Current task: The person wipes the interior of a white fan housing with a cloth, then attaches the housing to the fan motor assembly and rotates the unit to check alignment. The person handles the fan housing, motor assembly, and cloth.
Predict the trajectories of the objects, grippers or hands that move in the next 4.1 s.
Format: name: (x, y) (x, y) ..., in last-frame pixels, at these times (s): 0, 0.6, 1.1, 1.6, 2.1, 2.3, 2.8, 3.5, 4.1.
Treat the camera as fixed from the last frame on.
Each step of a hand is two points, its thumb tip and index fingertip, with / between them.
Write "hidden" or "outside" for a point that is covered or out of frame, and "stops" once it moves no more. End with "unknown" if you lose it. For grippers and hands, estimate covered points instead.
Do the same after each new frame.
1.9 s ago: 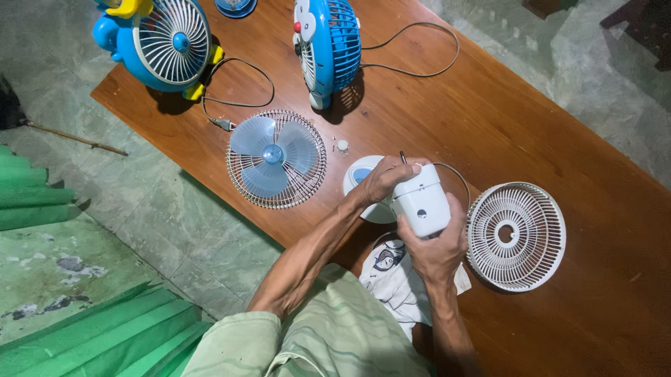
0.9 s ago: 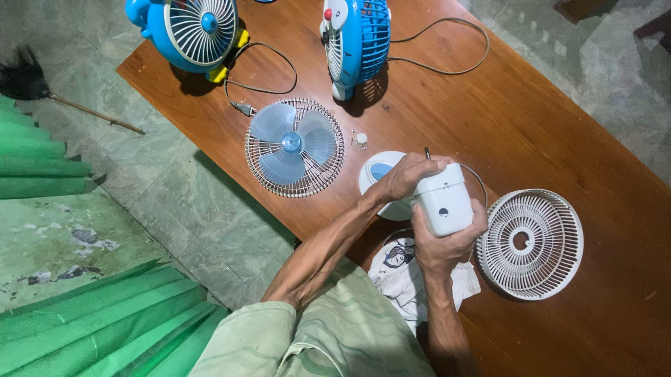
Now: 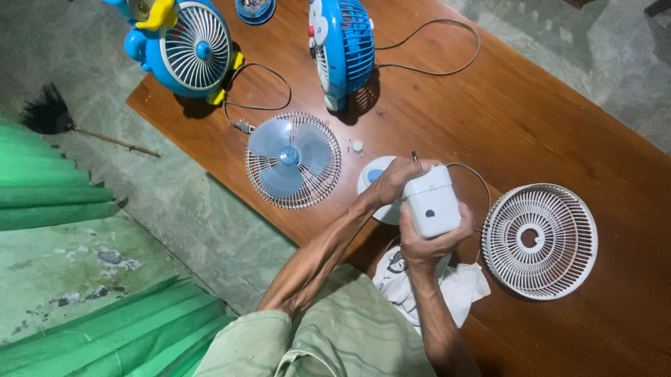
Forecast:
white fan body with motor housing and base: (427, 200) (427, 200) (425, 201) (425, 195) (425, 194) (426, 195) (425, 197) (421, 196) (402, 200)
left hand: (425, 167)/(441, 182) (416, 159)/(434, 168) (397, 151)/(425, 166) (384, 160)/(418, 164) (390, 161)/(425, 166) (389, 163)/(423, 168) (393, 167)/(421, 169) (425, 230)/(399, 160) (412, 237)/(388, 169)
right hand: (403, 210)/(460, 205) (414, 229)/(470, 206) (405, 221)/(461, 205) (408, 215)/(463, 199) (410, 213)/(460, 203) (410, 213)/(461, 203) (406, 213)/(467, 208) (394, 217)/(448, 208) (393, 247)/(427, 193)

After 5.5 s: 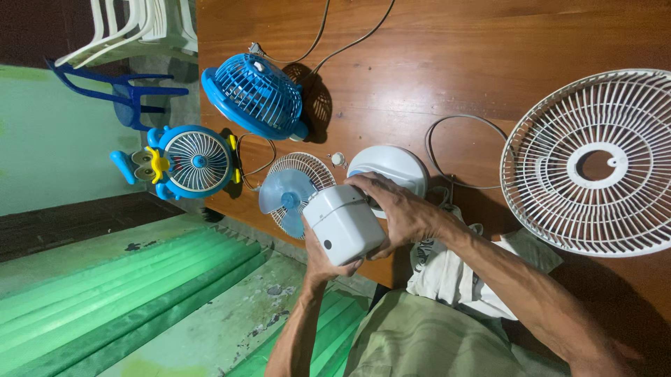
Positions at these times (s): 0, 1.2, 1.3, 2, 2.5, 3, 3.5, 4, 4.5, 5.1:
white fan body with motor housing and base: (348, 218) (317, 194) (314, 197) (340, 195) (366, 185) (376, 169) (380, 166) (388, 167) (386, 169) (382, 167)
left hand: (359, 259)/(326, 204) (295, 216)/(299, 185) (292, 211)/(300, 183) (314, 197)/(334, 177) (332, 175)/(371, 168) (349, 160)/(385, 155) (359, 150)/(394, 148) (355, 155)/(385, 158) (348, 159)/(381, 162) (355, 153)/(387, 154)
right hand: (374, 262)/(349, 182) (365, 210)/(364, 194) (369, 216)/(368, 197) (352, 222)/(365, 177) (372, 176)/(393, 171) (366, 191)/(380, 162) (375, 186)/(389, 167) (384, 145)/(404, 151) (386, 147)/(401, 151) (388, 189)/(390, 178)

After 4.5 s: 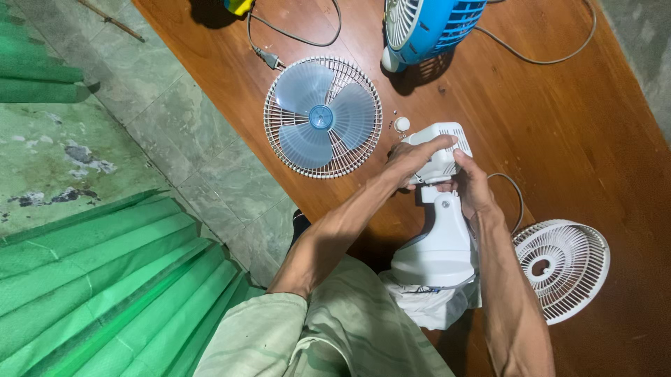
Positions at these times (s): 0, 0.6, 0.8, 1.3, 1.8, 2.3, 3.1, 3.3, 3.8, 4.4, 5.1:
left hand: (453, 141)/(442, 157) (452, 138)/(445, 154) (453, 139)/(440, 156) (451, 142)/(442, 157) (452, 144)/(441, 157) (408, 159)/(412, 152) (399, 162)/(428, 157) (399, 160)/(434, 164) (400, 160)/(428, 162) (405, 157)/(433, 161) (402, 157)/(431, 158)
right hand: (459, 153)/(440, 156) (426, 181)/(426, 172) (428, 183)/(429, 171) (442, 167)/(430, 170) (456, 153)/(436, 159) (458, 153)/(441, 160) (449, 154)/(445, 140) (439, 152)/(430, 149) (429, 146)/(445, 137) (435, 155)/(459, 147) (433, 156)/(466, 152)

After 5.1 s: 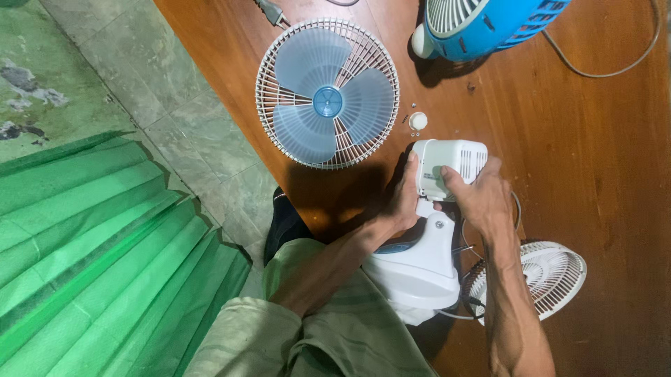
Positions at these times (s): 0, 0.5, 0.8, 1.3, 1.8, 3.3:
white fan body with motor housing and base: (442, 180) (439, 179) (440, 176) (433, 186) (421, 210) (428, 224)
left hand: (408, 156)/(438, 161) (405, 155)/(438, 154) (397, 149)/(438, 158) (398, 156)/(431, 158) (387, 187)/(417, 160) (418, 224)/(436, 183)
right hand: (446, 172)/(481, 168) (444, 169)/(478, 169) (468, 162)/(469, 155) (447, 189)/(427, 179) (392, 243)/(443, 208) (426, 257)/(445, 206)

